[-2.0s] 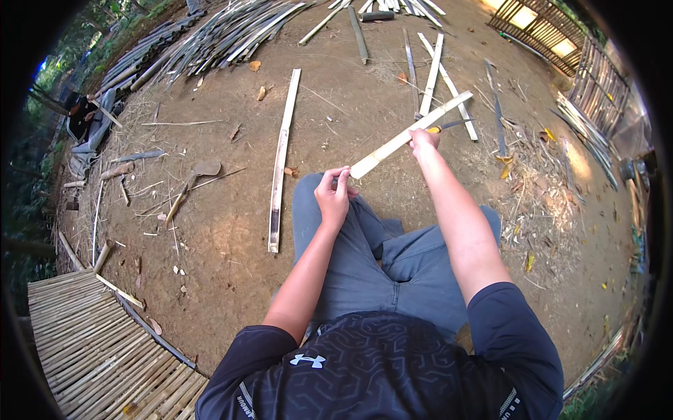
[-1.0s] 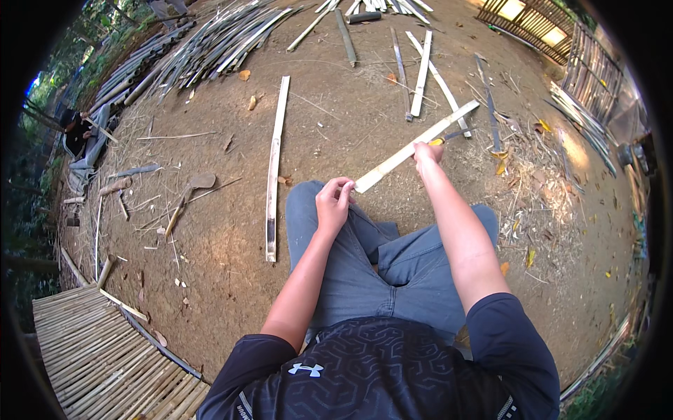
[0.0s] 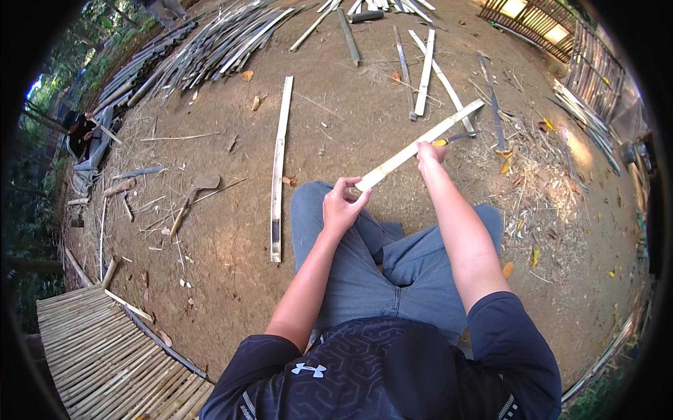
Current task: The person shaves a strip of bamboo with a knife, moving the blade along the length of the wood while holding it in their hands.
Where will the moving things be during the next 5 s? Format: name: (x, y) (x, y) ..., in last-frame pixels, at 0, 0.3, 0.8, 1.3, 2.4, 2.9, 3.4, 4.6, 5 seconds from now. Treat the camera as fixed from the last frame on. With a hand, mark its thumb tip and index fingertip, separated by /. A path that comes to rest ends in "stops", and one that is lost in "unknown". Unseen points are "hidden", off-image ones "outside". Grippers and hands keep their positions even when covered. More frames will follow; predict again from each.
bamboo strip with dark outer skin: (419, 145) (418, 143) (421, 143) (395, 143) (383, 164) (384, 164) (390, 165) (370, 161) (374, 160)
yellow-handled knife: (449, 140) (447, 139) (447, 142) (424, 134) (408, 183) (413, 178) (429, 180) (400, 168) (436, 155)
left hand: (368, 192)/(356, 181) (364, 191)/(351, 179) (364, 192)/(350, 180) (361, 192)/(341, 171) (348, 179)/(355, 187) (346, 182)/(352, 190) (364, 186)/(355, 177) (327, 179)/(331, 189) (333, 176)/(334, 178)
right hand: (418, 143)/(427, 143) (418, 140)/(427, 140) (418, 142)/(428, 142) (395, 140)/(403, 138) (403, 188)/(407, 194) (414, 185)/(417, 181) (428, 183)/(426, 192) (406, 176)/(408, 174) (434, 161)/(434, 166)

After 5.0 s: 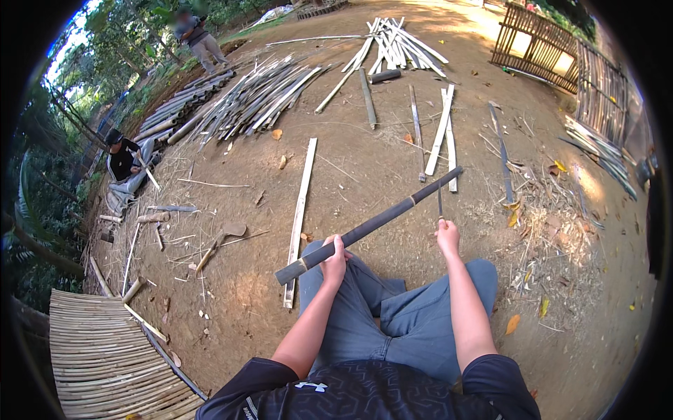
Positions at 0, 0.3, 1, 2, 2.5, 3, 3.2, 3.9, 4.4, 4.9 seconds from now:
bamboo strip with dark outer skin: (376, 222) (371, 224) (378, 239) (387, 254) (393, 257) (389, 255) (384, 249) (366, 245) (343, 201) (343, 219)
yellow-handled knife: (441, 214) (433, 224) (443, 249) (437, 253) (438, 253) (436, 254) (435, 252) (439, 249) (438, 247) (398, 233)
left hand: (339, 236)/(341, 237) (346, 237)/(345, 233) (366, 251)/(366, 243) (378, 265)/(378, 256) (386, 269)/(384, 262) (382, 266)/(381, 258) (373, 261)/(372, 255) (351, 251)/(352, 246) (301, 176)/(320, 180) (290, 207)/(305, 210)
right hand: (439, 221)/(439, 225) (433, 229)/(437, 229) (447, 251)/(438, 254) (431, 258)/(428, 262) (433, 260)/(431, 262) (431, 261)/(429, 262) (429, 260)/(428, 262) (429, 261)/(431, 257) (429, 260)/(436, 253) (402, 243)/(407, 233)

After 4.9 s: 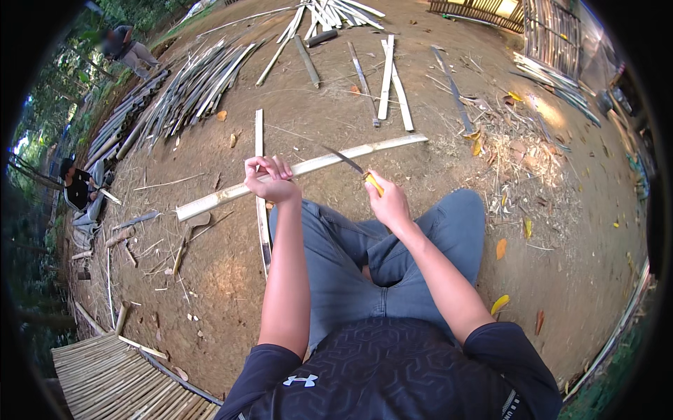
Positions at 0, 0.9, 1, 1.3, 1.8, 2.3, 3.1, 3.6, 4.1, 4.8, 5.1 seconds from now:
bamboo strip with dark outer skin: (305, 167) (309, 160) (309, 157) (311, 159) (313, 153) (289, 112) (326, 78) (327, 89) (325, 139) (308, 162) (308, 159)
yellow-handled knife: (365, 174) (391, 158) (389, 156) (370, 167) (380, 164) (392, 163) (397, 145) (398, 153) (381, 176) (355, 181) (382, 178)
left hand: (247, 168)/(264, 167) (236, 168)/(248, 164) (235, 168)/(246, 164) (235, 169)/(246, 166) (241, 159)/(252, 157) (203, 89)/(238, 93) (294, 17)/(291, 47) (299, 39)/(297, 61) (318, 116)/(323, 129) (285, 144)/(292, 155) (289, 143)/(296, 154)
right hand: (371, 183)/(374, 173) (389, 166)/(389, 157) (385, 167)/(384, 157) (376, 176)/(377, 165) (383, 170)/(385, 162) (398, 170)/(393, 169) (400, 149)/(402, 156) (399, 161)/(399, 167) (389, 185)/(390, 178) (359, 194)/(363, 183) (378, 192)/(381, 183)

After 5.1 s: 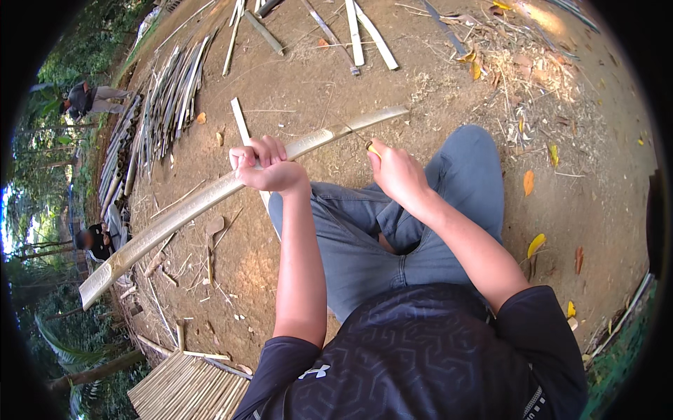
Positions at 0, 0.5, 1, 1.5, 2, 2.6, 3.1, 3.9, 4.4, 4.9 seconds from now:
bamboo strip with dark outer skin: (269, 163) (269, 161) (268, 152) (278, 125) (277, 134) (278, 134) (281, 140) (277, 147) stops
yellow-handled knife: (367, 145) (349, 153) (367, 150) (359, 126) (339, 131) (358, 126) (357, 127) (336, 132) (345, 129) (346, 131)
left hand: (242, 155)/(254, 163) (241, 154)/(250, 162) (230, 134)/(256, 146) (254, 101)/(265, 119) (230, 110)/(255, 132) (232, 117)/(255, 139) (230, 125)/(247, 143) (224, 135)/(234, 147) (224, 141)/(236, 156) (225, 135)/(239, 152)
right hand: (367, 163)/(368, 150) (358, 164)/(359, 150) (364, 164)/(371, 163) (368, 133)/(371, 139) (347, 135)/(355, 144) (358, 136)/(365, 144) (354, 136)/(361, 147) (336, 143)/(344, 150) (344, 141)/(350, 153) (351, 136)/(357, 147)

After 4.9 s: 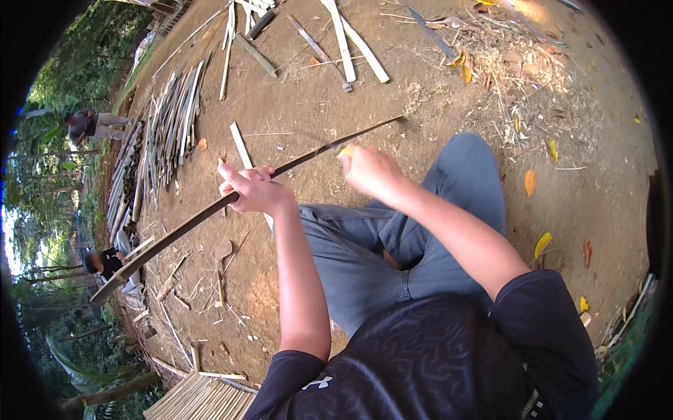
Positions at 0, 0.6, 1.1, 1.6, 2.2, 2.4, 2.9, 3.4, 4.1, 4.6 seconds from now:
bamboo strip with dark outer skin: (269, 175) (269, 171) (270, 165) (266, 167) (237, 146) (244, 118) (253, 109) (256, 102) (237, 116) (231, 120)
yellow-handled knife: (340, 150) (367, 140) (399, 132) (402, 128) (399, 134) (385, 147) (366, 143) (375, 145) (361, 147) (353, 146)
left hand: (221, 167)/(236, 181) (215, 169)/(233, 180) (215, 163)/(231, 178) (219, 155)/(238, 173) (187, 119)/(199, 129) (199, 78)/(214, 89) (201, 58)/(215, 70) (202, 48)/(214, 56) (185, 85)/(196, 102) (186, 89)/(191, 104)
right hand: (345, 155)/(353, 164) (364, 147)/(370, 153) (384, 141)/(388, 147) (395, 132)/(398, 138) (399, 134)/(399, 148) (388, 143)/(390, 156) (365, 138)/(372, 148) (374, 143)/(379, 151) (356, 148)/(363, 159) (355, 146)/(362, 159)

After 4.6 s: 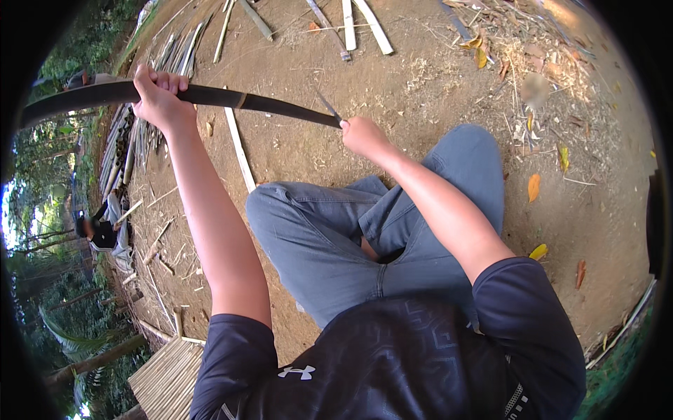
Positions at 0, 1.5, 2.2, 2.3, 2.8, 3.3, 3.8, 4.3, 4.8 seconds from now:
bamboo strip with dark outer skin: (196, 93) (189, 116) (189, 130) (189, 132) (188, 136) (182, 152) (183, 148) stops
yellow-handled knife: (341, 122) (360, 130) (369, 134) (350, 128) (342, 130) (368, 132) (324, 130) (364, 133) (361, 133)
left hand: (147, 63)/(153, 79) (137, 100)/(147, 115) (137, 111)/(149, 127) (136, 111)/(149, 127) (133, 122)/(146, 136) (135, 144)/(146, 155) (133, 140)/(147, 150) stops
right hand: (342, 122)/(350, 137) (353, 135)/(358, 142) (362, 135)/(368, 142) (358, 134)/(363, 140) (339, 133)/(345, 138) (367, 140)/(371, 145) (336, 133)/(341, 136) (369, 143)/(369, 144) (363, 143)/(363, 143)

